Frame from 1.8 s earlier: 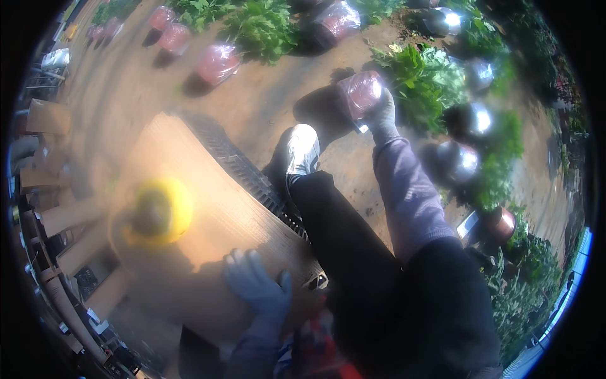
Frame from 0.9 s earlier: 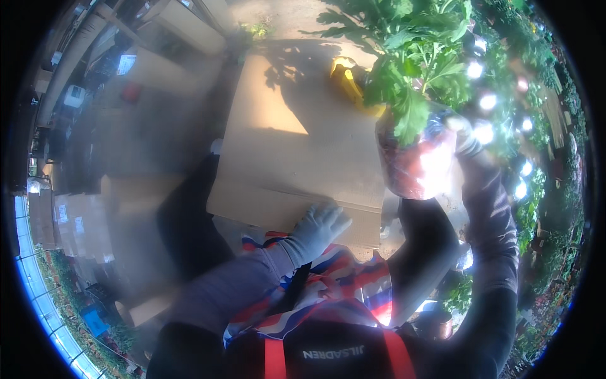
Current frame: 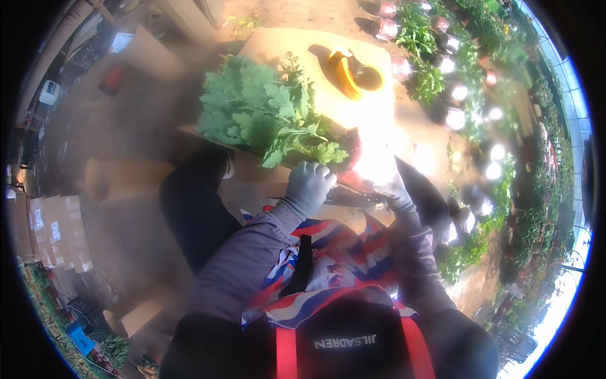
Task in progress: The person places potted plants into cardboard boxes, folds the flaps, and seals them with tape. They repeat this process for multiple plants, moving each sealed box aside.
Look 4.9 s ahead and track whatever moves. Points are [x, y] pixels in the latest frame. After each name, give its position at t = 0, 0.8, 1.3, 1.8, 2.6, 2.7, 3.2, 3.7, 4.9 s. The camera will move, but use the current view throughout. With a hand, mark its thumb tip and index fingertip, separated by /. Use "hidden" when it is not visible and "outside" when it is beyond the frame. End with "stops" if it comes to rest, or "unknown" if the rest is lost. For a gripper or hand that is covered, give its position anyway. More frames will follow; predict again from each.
leafy plant in plastic-wrapped red pot: [303, 133] [302, 134] [325, 134] [339, 91] [339, 91] [339, 91] [339, 91] [362, 100] [349, 101]
creased brown cardboard wrapping sheet: [303, 118] [298, 109] [317, 111] [298, 112] [284, 124] [288, 121] [300, 128] [301, 127] [297, 123]
yellow tape dispenser: [355, 74] [355, 74] [355, 74] [346, 79] [393, 102] [393, 101] [389, 73] [382, 67] [382, 67]
left hand: [331, 184]/[328, 182] [335, 185]/[333, 185] [341, 180]/[345, 165] [350, 176]/[350, 173] [346, 102]/[346, 92] [356, 126]/[350, 100] [354, 145]/[367, 118] [358, 151]/[362, 118] [355, 165]/[363, 121]
right hand: [369, 179]/[372, 155] [371, 182]/[387, 140] [381, 186]/[383, 141] [342, 105]/[347, 77] [385, 120]/[386, 113] [381, 118]/[382, 112] [386, 91]/[383, 79] [390, 157]/[382, 112] [366, 133]/[369, 115]

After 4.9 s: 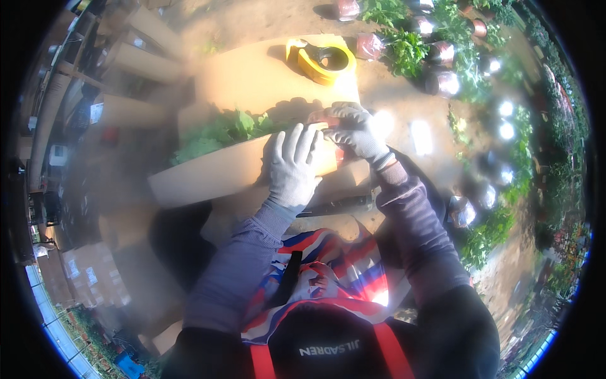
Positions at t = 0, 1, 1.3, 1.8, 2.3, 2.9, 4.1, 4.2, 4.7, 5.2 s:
leafy plant in plastic-wrapped red pot: [256, 127] [194, 157] [204, 146] [219, 135] [226, 121] [254, 105] [214, 113] [259, 106] [277, 122] hidden
creased brown cardboard wrapping sheet: [251, 147] [248, 150] [249, 145] [244, 139] [247, 140] [253, 136] [264, 144] [262, 138] [267, 136] [256, 146]
yellow tape dispenser: [322, 59] [345, 92] [389, 220] [349, 188] [357, 46] [319, 49] stops
left hand: [320, 174]/[312, 127] [330, 141]/[325, 121] [332, 141]/[327, 121] [319, 133]/[326, 108] [332, 138]/[328, 120] [335, 141]/[325, 112] [305, 90]/[309, 85] [291, 70]/[291, 62] [296, 86]/[295, 74] [285, 107]/[283, 102]
right hand: [327, 135]/[327, 115] [353, 88]/[334, 70] [387, 198]/[385, 170] [333, 159]/[341, 154] [362, 79]/[357, 52] [341, 157]/[330, 103] [331, 144]/[330, 112] [316, 137]/[333, 117] [321, 155]/[334, 130] [309, 119]/[322, 108]

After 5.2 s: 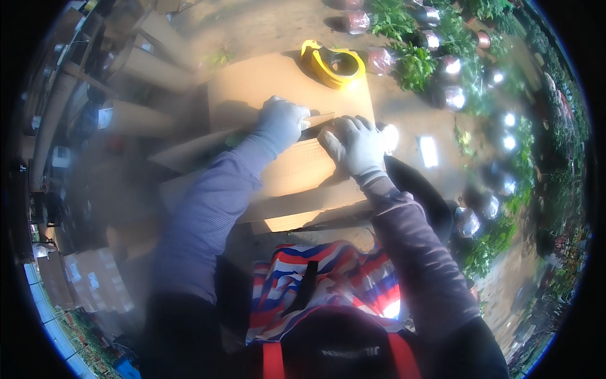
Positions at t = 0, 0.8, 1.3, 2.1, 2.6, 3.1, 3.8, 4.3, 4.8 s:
leafy plant in plastic-wrapped red pot: hidden hidden hidden [347, 121] [355, 137] [363, 146] [358, 125] [345, 105] [352, 125]
creased brown cardboard wrapping sheet: [275, 161] [244, 165] [255, 169] [257, 158] [266, 166] [264, 175] [258, 171] [267, 140] [277, 160]
yellow tape dispenser: [334, 64] [334, 64] [334, 64] [334, 64] [334, 64] [336, 56] [388, 171] [374, 198] [376, 187]
left hand: [304, 122]/[301, 117] [280, 153]/[268, 135] [335, 155]/[325, 123] [333, 155]/[321, 115] [335, 166]/[322, 119] [339, 166]/[332, 136] [334, 145]/[325, 123] [319, 111]/[319, 93] [322, 122]/[329, 120]
right hand: [329, 136]/[341, 125] [330, 115]/[332, 117] [337, 120]/[337, 117] [367, 108]/[361, 109] [367, 98]/[377, 85] [336, 63]/[337, 44] [387, 150]/[385, 128] [377, 207]/[389, 172] [379, 209]/[400, 174]

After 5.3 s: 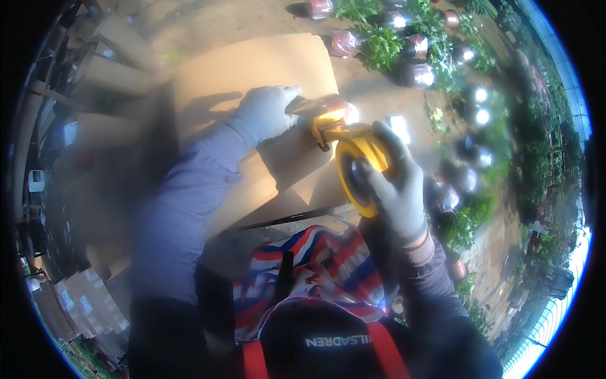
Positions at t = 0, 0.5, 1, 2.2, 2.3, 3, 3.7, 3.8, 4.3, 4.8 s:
leafy plant in plastic-wrapped red pot: [336, 109] [320, 88] [304, 68] hidden hidden hidden hidden hidden hidden hidden
creased brown cardboard wrapping sheet: [246, 175] [207, 150] [199, 124] [210, 130] [209, 132] [234, 130] [217, 120] stops
yellow tape dispenser: [357, 163] [329, 117] [332, 139] [190, 110] [190, 111] [236, 153] [232, 159] [242, 168] [278, 124] [311, 143]
left hand: [300, 126]/[294, 94] [288, 121]/[262, 93] [294, 86]/[284, 48] [173, 84]/[177, 92] [173, 82]/[177, 89] [193, 106]/[185, 90] [209, 148]/[191, 118] [209, 147]/[196, 115] [218, 120]/[194, 100] [226, 119]/[205, 97]
right hand: [361, 163]/[376, 129] [327, 107]/[330, 84] [328, 132]/[335, 107] [212, 133]/[210, 86] [212, 134]/[210, 87] [259, 182]/[256, 145] [252, 181]/[243, 144] [248, 181]/[240, 144] [265, 123]/[268, 97] [270, 31]/[281, 16]

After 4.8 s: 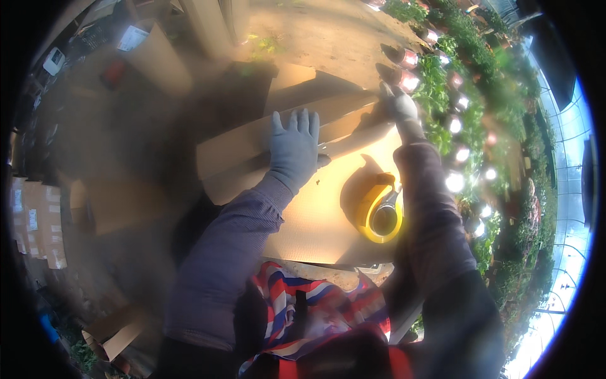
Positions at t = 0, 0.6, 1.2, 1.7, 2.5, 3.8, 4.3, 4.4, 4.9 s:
creased brown cardboard wrapping sheet: [294, 140] [296, 133] [305, 102] [149, 104] [132, 155] stops
white shipping label: hidden hidden hidden hidden hidden hidden [404, 218] [404, 217] [418, 212]
left hand: [318, 148]/[311, 115] [259, 206]/[246, 181] [364, 312]/[303, 317] [104, 5]/[95, 23] [153, 205]/[149, 192] [147, 205]/[142, 193] [140, 233]/[133, 224] [133, 235]/[126, 227] [338, 214]/[334, 179]
right hand: [385, 92]/[397, 84] [386, 93]/[385, 91] [375, 126]/[366, 121] [298, 81]/[273, 84] [344, 218]/[333, 213] [459, 256]/[460, 253] [409, 226]/[416, 233] [411, 226]/[415, 234] [441, 229]/[435, 219]

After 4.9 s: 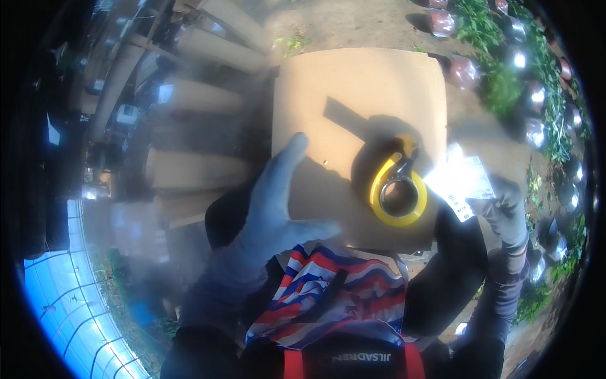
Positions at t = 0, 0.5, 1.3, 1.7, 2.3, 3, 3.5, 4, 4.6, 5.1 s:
yellow tape dispenser: [398, 188] [398, 188] [398, 188] [398, 181] [411, 170] [394, 151] stops
white shipping label: [460, 182] [133, 159] [140, 165] [144, 168] stops
creased brown cardboard wrapping sheet: [358, 142] [358, 142] [358, 142] [358, 142] [360, 144] [352, 131] [331, 128] [350, 156] [346, 156] [339, 171]
leafy plant in plastic-wrapped red pot: [509, 301] [509, 301] [509, 301] [509, 301] [509, 301] [509, 301] [504, 300] [540, 265] [280, 159] [341, 147]
left hand: [299, 194]/[291, 160] [124, 177]/[122, 174] [134, 153]/[119, 152] [333, 228]/[323, 184] [324, 225]/[338, 217] [285, 221]/[297, 209] [265, 227]/[277, 216] [311, 243]/[323, 223] [318, 214]/[330, 207] [316, 221]/[329, 211]
right hand: [477, 207]/[473, 191] [455, 215]/[463, 191] [455, 196]/[456, 184] [382, 202]/[404, 172] [393, 189]/[401, 148] [501, 299]/[496, 287] [504, 292]/[498, 281] [505, 259]/[515, 249] [334, 203]/[323, 183] [397, 170]/[388, 161]

